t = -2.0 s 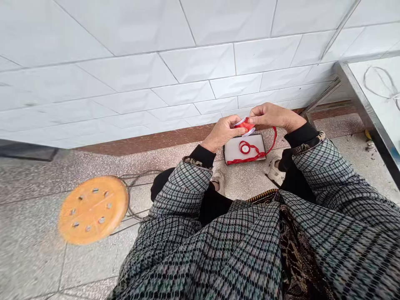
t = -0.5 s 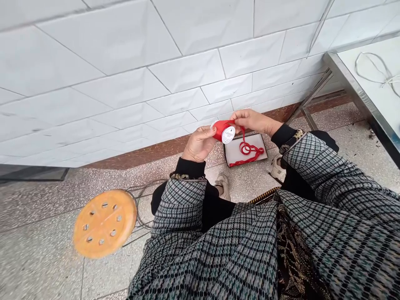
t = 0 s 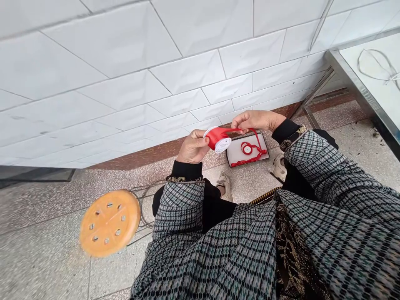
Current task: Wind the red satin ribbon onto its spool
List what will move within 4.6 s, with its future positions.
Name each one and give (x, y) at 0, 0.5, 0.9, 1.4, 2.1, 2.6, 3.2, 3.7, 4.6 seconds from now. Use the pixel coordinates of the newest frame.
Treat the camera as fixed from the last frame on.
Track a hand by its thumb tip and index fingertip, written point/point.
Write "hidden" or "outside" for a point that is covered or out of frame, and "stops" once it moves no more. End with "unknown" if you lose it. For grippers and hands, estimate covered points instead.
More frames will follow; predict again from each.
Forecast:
white spool of red ribbon: (217, 139) (208, 135) (162, 113) (181, 125) (222, 134) (224, 138) (227, 134) (233, 129) (225, 122)
red satin ribbon: (250, 131) (248, 123) (231, 116) (286, 64) (238, 144) (242, 132) (245, 138) (246, 141) (239, 142)
left hand: (209, 138)/(210, 141) (200, 133)/(201, 137) (140, 111)/(160, 112) (163, 123)/(170, 127) (218, 132)/(217, 136) (221, 133)/(221, 135) (222, 129)/(224, 132) (234, 130)/(235, 133) (224, 119)/(222, 133)
right hand: (237, 131)/(236, 131) (250, 127)/(249, 123) (246, 132)/(246, 131) (261, 100)/(270, 100) (230, 139)/(227, 127) (232, 126)/(233, 126) (233, 122)/(232, 119) (239, 119)/(232, 121) (235, 134)/(232, 134)

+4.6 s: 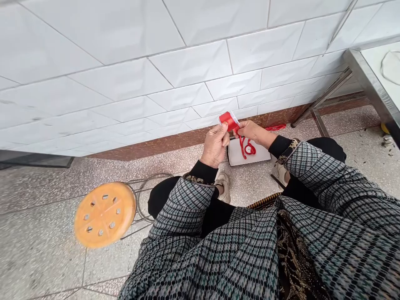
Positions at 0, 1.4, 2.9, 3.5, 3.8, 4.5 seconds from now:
white spool of red ribbon: (229, 122) (228, 116) (220, 140) (221, 142) (224, 144) (224, 144)
red satin ribbon: (242, 143) (244, 133) (251, 148) stops
left hand: (228, 118)/(225, 134) (233, 128)/(232, 126) (223, 140)/(218, 145) (224, 141)/(218, 148) (230, 145)/(223, 150) (228, 145)/(223, 150)
right hand: (239, 134)/(236, 135) (240, 130)/(243, 128) (231, 146)/(229, 139) (227, 126)/(240, 135) (227, 134)/(240, 138) (237, 142)/(237, 139)

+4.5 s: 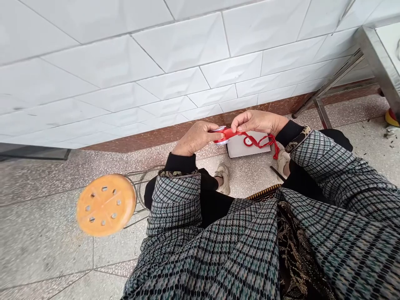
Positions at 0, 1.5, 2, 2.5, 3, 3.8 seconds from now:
white spool of red ribbon: (222, 135) (220, 130) (225, 131) (228, 133) (228, 132) (238, 126)
red satin ribbon: (250, 137) (236, 118) (232, 121) (256, 143) (256, 143) (245, 112)
left hand: (226, 136)/(221, 141) (219, 123)/(217, 127) (224, 125)/(220, 128) (228, 126)/(225, 128) (228, 125)/(226, 129) (238, 123)/(235, 128)
right hand: (235, 133)/(235, 130) (233, 120)/(227, 116) (233, 118)/(230, 116) (234, 118)/(227, 118) (235, 119)/(233, 122) (251, 110)/(242, 112)

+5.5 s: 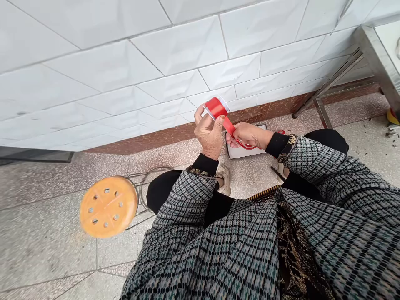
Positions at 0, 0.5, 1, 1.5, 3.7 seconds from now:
white spool of red ribbon: (216, 108) (211, 106) (226, 111) (217, 111) (119, 97)
red satin ribbon: (235, 136) (234, 137) (244, 140) (242, 142) (254, 60)
left hand: (221, 116)/(223, 114) (216, 112)/(215, 108) (225, 118)/(230, 115) (225, 121)/(223, 120) (143, 109)/(138, 104)
right hand: (232, 141)/(228, 139) (230, 140)/(224, 137) (233, 133)/(231, 133) (234, 143)/(231, 141) (306, 63)/(302, 69)

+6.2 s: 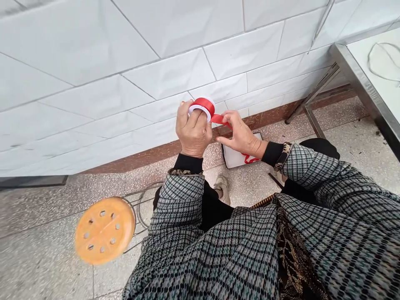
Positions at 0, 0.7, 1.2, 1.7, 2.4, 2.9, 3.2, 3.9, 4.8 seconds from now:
white spool of red ribbon: (202, 110) (203, 116) (223, 127) (231, 131) (233, 134) (231, 133) (232, 133) (233, 133) (211, 118)
red satin ribbon: (219, 119) (236, 123) (254, 135) (261, 131) (261, 130) (262, 130) (262, 131) (256, 141) (247, 148)
left hand: (209, 121)/(212, 112) (211, 125)/(208, 123) (227, 132)/(226, 133) (231, 133)/(230, 139) (232, 130)/(230, 140) (236, 135)/(235, 136) (236, 138)/(235, 137) (237, 142)/(236, 140) (199, 117)/(214, 111)
right hand: (219, 136)/(218, 123) (230, 128)/(231, 127) (231, 105)/(238, 110) (234, 99)/(246, 104) (234, 95)/(249, 101) (236, 96)/(250, 101) (235, 101)/(249, 105) (226, 121)/(238, 123) (221, 128)/(228, 124)

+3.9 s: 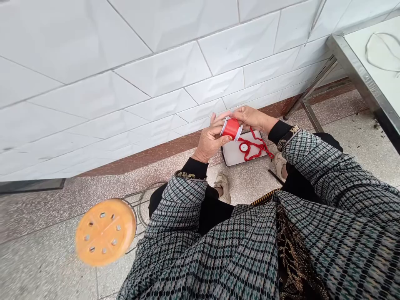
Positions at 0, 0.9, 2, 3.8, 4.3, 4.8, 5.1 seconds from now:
white spool of red ribbon: (231, 129) (209, 114) (212, 116) hidden (212, 113) (212, 113) (211, 118)
red satin ribbon: (255, 137) (246, 145) (241, 139) (225, 147) (235, 141) (239, 137) (242, 135)
left hand: (236, 138)/(234, 137) (196, 114)/(212, 107) (198, 114)/(208, 114) unknown
right hand: (224, 117)/(236, 119) (219, 125)/(226, 120) (224, 125)/(224, 129) (221, 131)/(224, 131) (227, 124)/(231, 119) (229, 125)/(231, 119) (231, 130)/(232, 123)

